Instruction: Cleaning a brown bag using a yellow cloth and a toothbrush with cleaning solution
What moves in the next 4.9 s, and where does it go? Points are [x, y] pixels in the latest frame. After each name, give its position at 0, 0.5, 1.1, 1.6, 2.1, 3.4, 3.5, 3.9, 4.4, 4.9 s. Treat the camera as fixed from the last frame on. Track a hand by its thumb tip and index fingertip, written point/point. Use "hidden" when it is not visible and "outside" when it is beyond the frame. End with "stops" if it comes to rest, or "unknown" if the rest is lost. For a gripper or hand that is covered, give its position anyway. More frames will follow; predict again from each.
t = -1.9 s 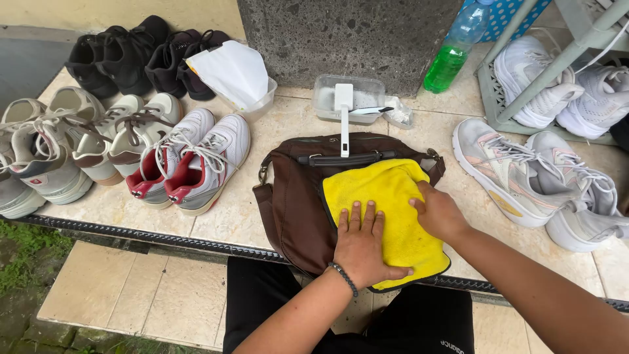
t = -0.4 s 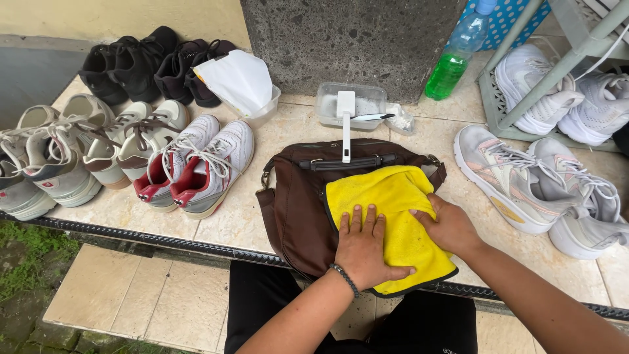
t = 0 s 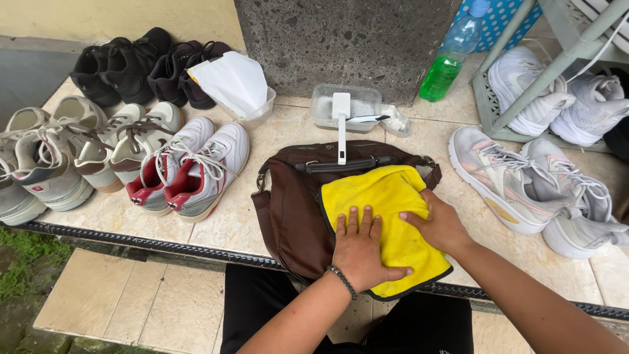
yellow and grey cloth: [385, 218] [386, 216] [388, 219] [387, 219] [385, 217] [387, 217] [391, 214] [383, 209] stops
left hand: [411, 273]/[378, 220] [412, 273]/[379, 218] [412, 273]/[379, 218] [413, 273]/[379, 214] [413, 272]/[378, 215] [411, 272]/[380, 216] [409, 271]/[387, 218] [407, 248]/[410, 234] [414, 251]/[415, 228] [436, 233]/[416, 224]
right hand: [403, 212]/[414, 199] [403, 213]/[421, 189] [398, 196]/[407, 183] [386, 196]/[404, 181] [384, 181]/[395, 177] [392, 194]/[406, 177] [398, 212]/[414, 185] [399, 199]/[412, 185] [431, 201]/[434, 189] [435, 204]/[432, 196]

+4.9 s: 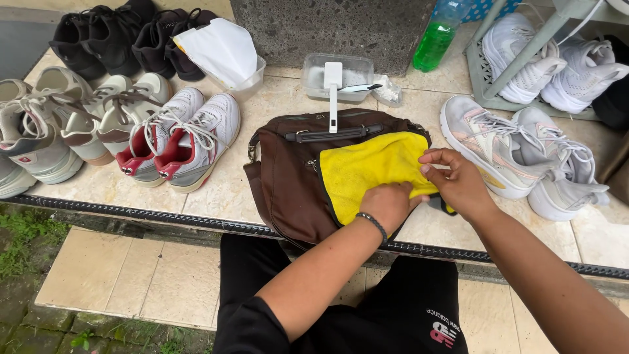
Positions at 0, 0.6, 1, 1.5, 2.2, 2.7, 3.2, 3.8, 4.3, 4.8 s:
yellow and grey cloth: [375, 172] [384, 174] [377, 180] [376, 162] [453, 140] [401, 173] [422, 164] [411, 164] [430, 161] [343, 202]
brown bag: [329, 179] [329, 179] [329, 179] [331, 174] [334, 175] [332, 174] [333, 175] [333, 175] [342, 179] [348, 179]
left hand: [424, 198]/[406, 191] [407, 203]/[388, 189] [376, 221]/[374, 211] [420, 174]/[405, 181] [407, 201]/[402, 192] [393, 198]/[395, 190] [399, 202]/[397, 192] [395, 222]/[393, 203] [321, 186]/[319, 172] [271, 165]/[263, 157]
right hand: [423, 169]/[421, 162] [418, 175]/[415, 165] [407, 204]/[404, 201] [406, 205]/[404, 167] [484, 136]/[486, 134] [415, 168]/[414, 168] [451, 164]/[457, 157] [418, 193]/[414, 180] [478, 131]/[475, 138] [331, 174]/[325, 180]

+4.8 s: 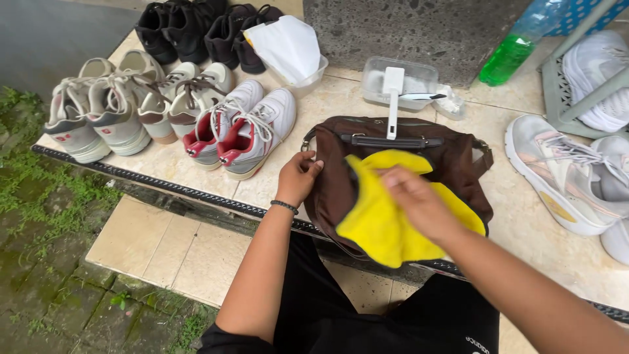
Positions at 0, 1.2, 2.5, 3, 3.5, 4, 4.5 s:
yellow and grey cloth: [398, 211] [373, 189] [380, 183] [380, 187] [380, 195] [380, 191] [381, 190]
left hand: [320, 164]/[314, 154] [336, 158]/[340, 150] [349, 138]/[345, 126] [360, 141]/[348, 135] [363, 146]/[355, 143] [358, 137]/[349, 137] [336, 128]/[339, 135]
right hand: [389, 181]/[382, 186] [349, 138]/[360, 138] [372, 139]/[367, 131] [362, 137]/[358, 134] [368, 152]/[357, 147] [377, 145]/[376, 143] [349, 147]/[355, 127]

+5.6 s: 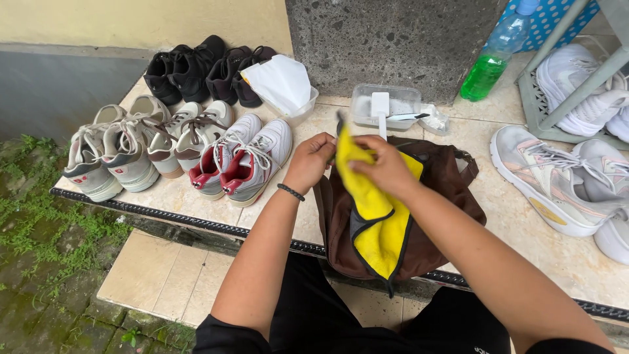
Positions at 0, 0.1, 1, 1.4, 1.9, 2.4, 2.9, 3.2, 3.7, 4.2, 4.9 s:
left hand: [334, 142]/[340, 151] [340, 146]/[344, 154] [343, 153]/[345, 159] [340, 158]/[341, 164] [345, 162]/[342, 168] [349, 164]/[346, 170] [347, 165]/[345, 171] [354, 171]/[350, 169] [354, 173]/[341, 168] [355, 187]/[342, 167] [350, 193]/[347, 172]
right hand: [350, 167]/[353, 141] [349, 165]/[345, 154] [342, 170]/[345, 165] [344, 173]/[344, 163] [348, 173]/[350, 160] [353, 173]/[352, 161] [355, 171]/[356, 165] [358, 174]/[349, 160] [354, 174]/[352, 167] [367, 182]/[355, 167] [363, 185]/[368, 197]

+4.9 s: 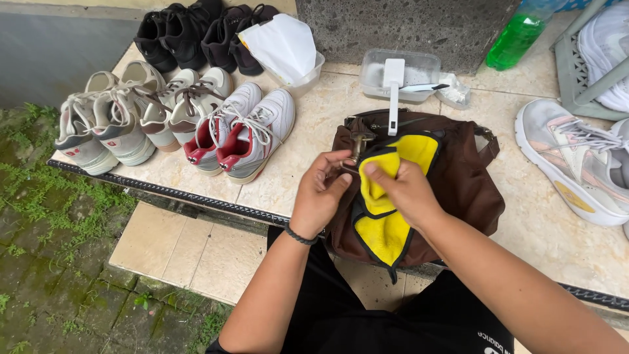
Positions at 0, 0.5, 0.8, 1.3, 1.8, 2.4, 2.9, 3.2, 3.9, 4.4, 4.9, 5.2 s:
yellow and grey cloth: [391, 197] [392, 195] [390, 201] [407, 196] [484, 179] [439, 195] [436, 192] [431, 194] [424, 197] [515, 178] [486, 205] [391, 199]
brown bag: [413, 189] [413, 187] [416, 186] [404, 184] [393, 184] [396, 189] [392, 188] [390, 188] [390, 187] [384, 185] [378, 188] [391, 187]
left hand: [352, 175]/[350, 151] [342, 170]/[339, 157] [369, 181]/[367, 167] [292, 149]/[287, 140] [337, 154]/[338, 138] [366, 159]/[369, 142] [361, 162]/[361, 159] [361, 159]/[363, 152] [359, 158]/[359, 142] [357, 160]/[359, 145] [359, 161]/[356, 147] [339, 147]/[352, 137]
right hand: [367, 166]/[372, 180] [402, 160]/[394, 160] [372, 172]/[370, 168] [446, 162]/[444, 152] [538, 138]/[554, 130] [396, 201]/[411, 202] [387, 160]/[381, 150] [392, 157]/[388, 144] [406, 181]/[402, 153] [543, 151]/[575, 109] [520, 107]/[533, 53] [385, 163]/[381, 134]

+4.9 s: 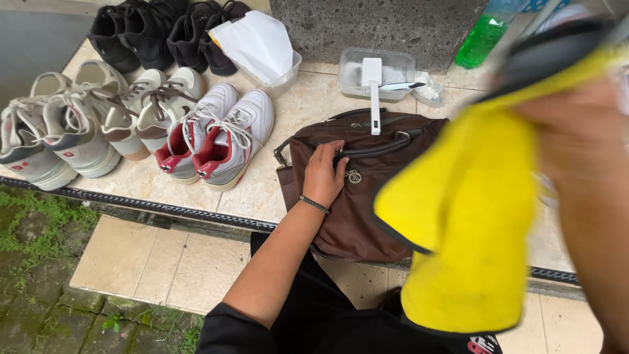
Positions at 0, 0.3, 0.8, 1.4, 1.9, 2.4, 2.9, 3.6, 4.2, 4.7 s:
yellow and grey cloth: [477, 197] [381, 196] [384, 198] [384, 197] [381, 202] [378, 203] [382, 206] [380, 204] [384, 203] [393, 195]
brown bag: [366, 185] [379, 183] stops
white cleaning brush: [372, 89] [372, 89] [372, 89] [376, 80] [360, 80] [357, 81] stops
left hand: [345, 159]/[342, 145] [326, 146]/[337, 135] [344, 160]/[350, 146] [345, 168]/[353, 153] [346, 169]/[356, 154] [346, 172]/[356, 154] [338, 160]/[335, 143] [343, 150]/[341, 144] [357, 166]/[350, 154] [349, 169]/[350, 157]
right hand: [506, 102]/[516, 51] [373, 160]/[368, 131] [386, 128]/[388, 110] [369, 101]/[377, 104] [350, 97]/[358, 90] [339, 89]/[351, 84] [356, 160]/[361, 148] [352, 163]/[355, 155] [366, 162]/[371, 154] [404, 152]/[404, 139]

